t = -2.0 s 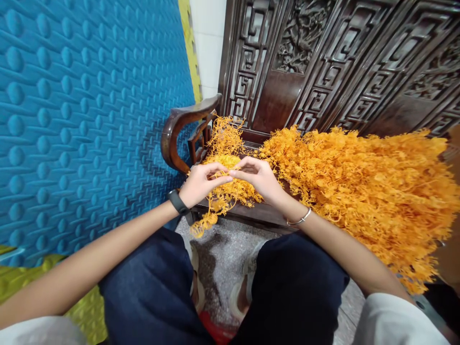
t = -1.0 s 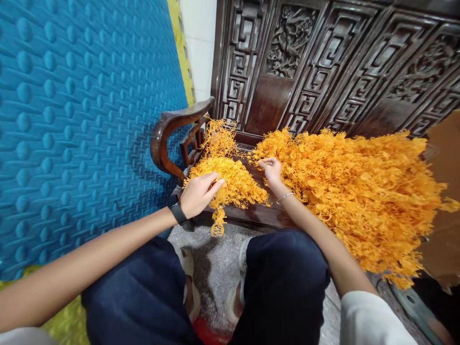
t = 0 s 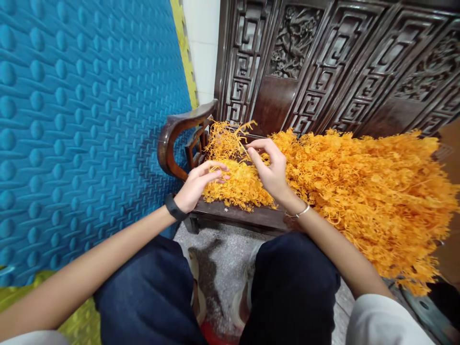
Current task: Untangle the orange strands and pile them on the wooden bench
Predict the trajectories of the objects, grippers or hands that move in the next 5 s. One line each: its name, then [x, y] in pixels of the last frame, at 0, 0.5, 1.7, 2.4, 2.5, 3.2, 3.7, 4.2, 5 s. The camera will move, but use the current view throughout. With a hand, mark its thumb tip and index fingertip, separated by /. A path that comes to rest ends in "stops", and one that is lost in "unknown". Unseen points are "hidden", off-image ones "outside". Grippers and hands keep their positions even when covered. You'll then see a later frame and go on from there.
orange branching sprig: [237, 153] [221, 195] [219, 210] [208, 198] [211, 202] [214, 198] [215, 200] [209, 204] [193, 216]
left hand: [224, 170]/[226, 169] [224, 168]/[222, 173] [230, 186]/[226, 193] [223, 184]/[217, 190] [223, 183]/[216, 188] [227, 188]/[221, 182] [230, 191]/[222, 188] [227, 187]/[223, 194] [222, 186]/[220, 188]
right hand: [250, 151]/[246, 151] [222, 183]/[227, 183] [229, 174]/[236, 175] [255, 168]/[259, 166] [251, 170]/[253, 170] [239, 167]/[238, 163] [223, 184]/[222, 182] [221, 180]/[223, 174] [250, 169]/[252, 168]

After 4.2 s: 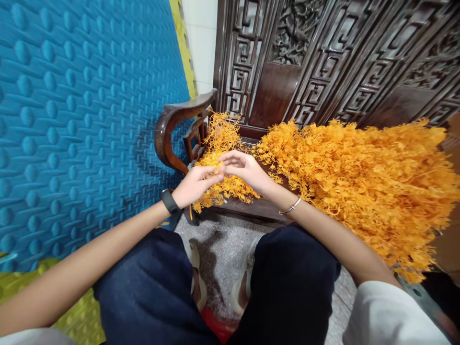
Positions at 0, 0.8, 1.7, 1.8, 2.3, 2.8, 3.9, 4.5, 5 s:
orange branching sprig: [207, 195] [191, 205] [205, 205] [207, 202] [215, 208] [207, 211] [198, 205] [198, 208] [196, 210]
left hand: [225, 177]/[222, 184] [221, 176]/[218, 179] [226, 169]/[226, 165] [225, 168]/[222, 165] [230, 170]/[211, 170] [227, 170]/[213, 181] [216, 170]/[216, 169] [225, 174]/[222, 179] [222, 170]/[220, 177]
right hand: [219, 170]/[222, 164] [249, 161]/[251, 160] [234, 168]/[236, 152] [237, 166]/[239, 147] [233, 169]/[233, 170] [234, 156]/[238, 161] [251, 170]/[256, 169] [228, 161]/[232, 169] [241, 144]/[239, 163]

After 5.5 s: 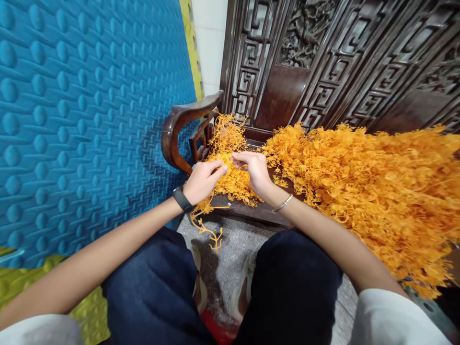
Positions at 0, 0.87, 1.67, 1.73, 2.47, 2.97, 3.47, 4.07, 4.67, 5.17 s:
orange branching sprig: [205, 209] [206, 206] [221, 207] [221, 209] [220, 210] [210, 211] [208, 211] [210, 207] [216, 209] [233, 176]
left hand: [229, 168]/[224, 180] [227, 170]/[223, 179] [234, 165]/[241, 157] [236, 170]/[242, 158] [235, 165]/[231, 175] [231, 170]/[235, 170] [225, 167]/[229, 165] [223, 166]/[219, 174] [216, 155]/[213, 160] [204, 150]/[217, 175]

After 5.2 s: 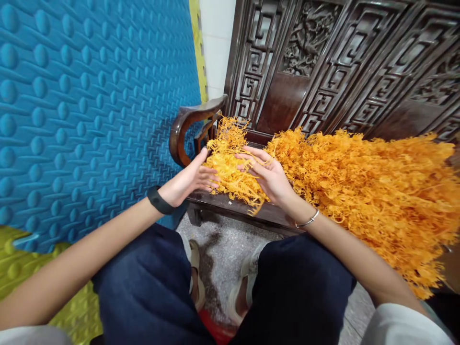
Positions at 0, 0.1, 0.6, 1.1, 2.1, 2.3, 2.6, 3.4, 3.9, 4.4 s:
orange branching sprig: [236, 172] [234, 174] [225, 173] [223, 191] [185, 213] [189, 211] [191, 207] [199, 206] [205, 197] [210, 198]
left hand: [210, 148]/[220, 172] [219, 150]/[231, 171] [234, 164]/[224, 157] [240, 185]/[231, 171] [225, 196]/[221, 197] [228, 193]/[221, 194] [234, 184]/[215, 185] [227, 182]/[218, 185] [229, 179]/[225, 176] [227, 174]/[221, 171]
right hand: [249, 161]/[240, 149] [247, 164]/[239, 151] [257, 178]/[245, 171] [241, 184]/[241, 174] [228, 186]/[227, 181] [225, 191]/[228, 178] [234, 180]/[238, 170] [251, 166]/[256, 158] [239, 159]/[240, 162] [241, 158]/[246, 159]

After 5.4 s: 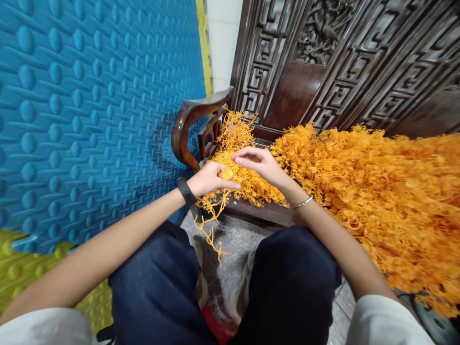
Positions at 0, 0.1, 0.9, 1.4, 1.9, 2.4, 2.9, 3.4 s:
orange branching sprig: [213, 206] [214, 204] [225, 201] [222, 198] [215, 201] [212, 205] [198, 209] [189, 209]
left hand: [243, 188]/[227, 187] [243, 189]/[228, 187] [244, 174]/[230, 177] [238, 179]/[225, 182] [230, 183]/[229, 181] [230, 191]/[237, 183] [230, 172]/[225, 181] [219, 172]/[215, 182]
right hand: [238, 162]/[235, 160] [230, 182]/[229, 173] [245, 146]/[251, 150] [254, 134]/[256, 139] [252, 153]/[255, 157] [240, 158]/[234, 160] [230, 165]/[237, 166] [269, 153]/[274, 152]

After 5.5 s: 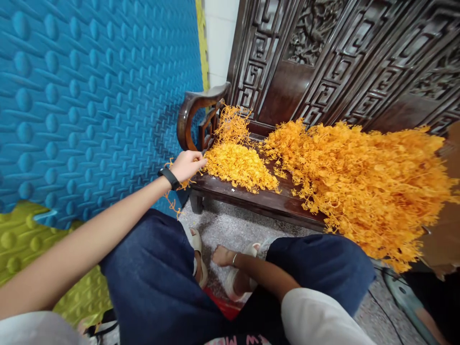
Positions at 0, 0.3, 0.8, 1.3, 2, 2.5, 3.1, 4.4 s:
orange branching sprig: [178, 185] [179, 183] [193, 180] [212, 170] [220, 168] [227, 169] [219, 180] [220, 184]
left hand: [207, 161]/[203, 168] [208, 157]/[204, 166] [222, 151]/[216, 162] [229, 152]/[232, 152] [236, 157]/[233, 152] [233, 150]/[228, 148] [234, 152]/[232, 148] [233, 159]/[225, 163]
right hand: [214, 263]/[214, 268] [215, 204]/[214, 202] [245, 151]/[246, 137] [244, 151]/[241, 151] [237, 148]/[238, 152] [235, 151]/[236, 149] [232, 156]/[235, 155] [234, 148]/[236, 152]

